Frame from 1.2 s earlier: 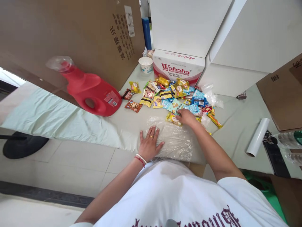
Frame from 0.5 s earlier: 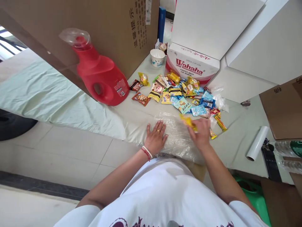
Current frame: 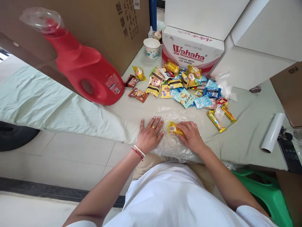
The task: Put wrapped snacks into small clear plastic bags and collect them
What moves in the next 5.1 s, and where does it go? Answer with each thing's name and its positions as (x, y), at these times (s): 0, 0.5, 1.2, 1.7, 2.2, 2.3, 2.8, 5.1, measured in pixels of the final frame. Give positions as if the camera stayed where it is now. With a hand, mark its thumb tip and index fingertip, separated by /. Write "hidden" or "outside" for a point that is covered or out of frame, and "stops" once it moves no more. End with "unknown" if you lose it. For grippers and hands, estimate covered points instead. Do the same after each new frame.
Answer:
yellow wrapped snack: (175, 129) (178, 132) (178, 132) (179, 131) (172, 131) (172, 130) (174, 131) (270, 102)
clear plastic film sheet: (173, 135) (174, 132) (174, 123) (171, 123) (176, 129) (176, 129) (176, 131) (270, 102)
left hand: (163, 132)/(165, 121) (150, 154)/(164, 145) (133, 119)/(133, 115) (173, 132)/(178, 129) (166, 131)/(168, 129) (165, 125)/(161, 117) (154, 140)/(159, 135) unknown
right hand: (178, 134)/(175, 127) (190, 160)/(187, 149) (197, 123)/(194, 119) (177, 116)/(177, 116) (178, 137)/(174, 138) (179, 137)/(173, 137) (179, 138)/(172, 130) (274, 103)/(274, 100)

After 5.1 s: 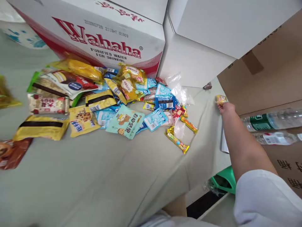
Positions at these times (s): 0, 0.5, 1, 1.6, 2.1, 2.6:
yellow wrapped snack: (221, 100) (214, 88) stops
clear plastic film sheet: (221, 100) (214, 88) stops
small clear plastic bag: (180, 130) (180, 130) (180, 131) (187, 137) (154, 200) (147, 201)
right hand: (224, 100)/(224, 98) (226, 86)/(223, 89) (185, 129)/(182, 129) (192, 140)/(193, 138) (155, 214)/(156, 205) (152, 212)/(149, 211)

